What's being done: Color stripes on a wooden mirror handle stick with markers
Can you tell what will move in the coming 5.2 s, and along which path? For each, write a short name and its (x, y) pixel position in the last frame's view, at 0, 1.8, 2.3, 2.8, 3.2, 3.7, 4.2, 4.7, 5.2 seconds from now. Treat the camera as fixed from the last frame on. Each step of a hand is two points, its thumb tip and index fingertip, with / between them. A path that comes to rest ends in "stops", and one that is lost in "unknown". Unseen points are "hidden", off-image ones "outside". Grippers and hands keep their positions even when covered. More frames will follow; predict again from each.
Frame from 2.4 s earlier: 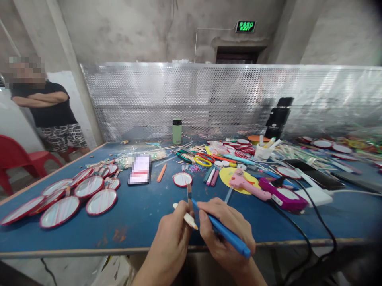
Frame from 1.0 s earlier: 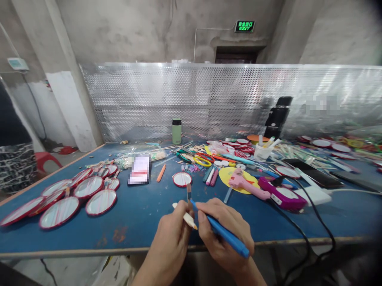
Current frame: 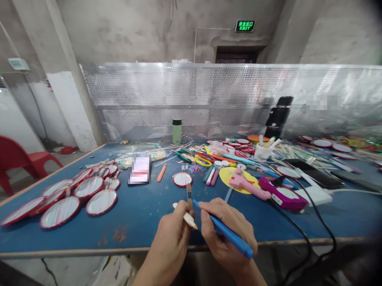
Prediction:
blue marker: (223, 229) (225, 183) (222, 181) stops
white marker with pink end: (210, 176) (210, 176) (210, 176) (210, 176) (209, 178) (210, 168) (245, 190) (228, 216) (224, 215)
right hand: (206, 211)/(200, 210) (219, 180)/(221, 179) unknown

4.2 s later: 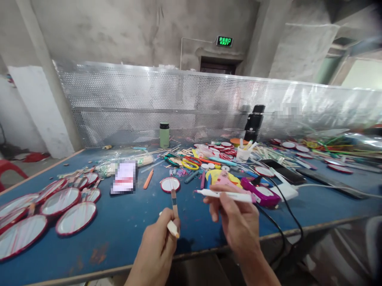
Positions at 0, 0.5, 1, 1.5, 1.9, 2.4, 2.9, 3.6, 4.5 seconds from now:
white marker with pink end: (224, 195) (212, 225) (208, 224) stops
right hand: (222, 194)/(214, 189) (196, 216)/(191, 216) (193, 218)/(188, 215) stops

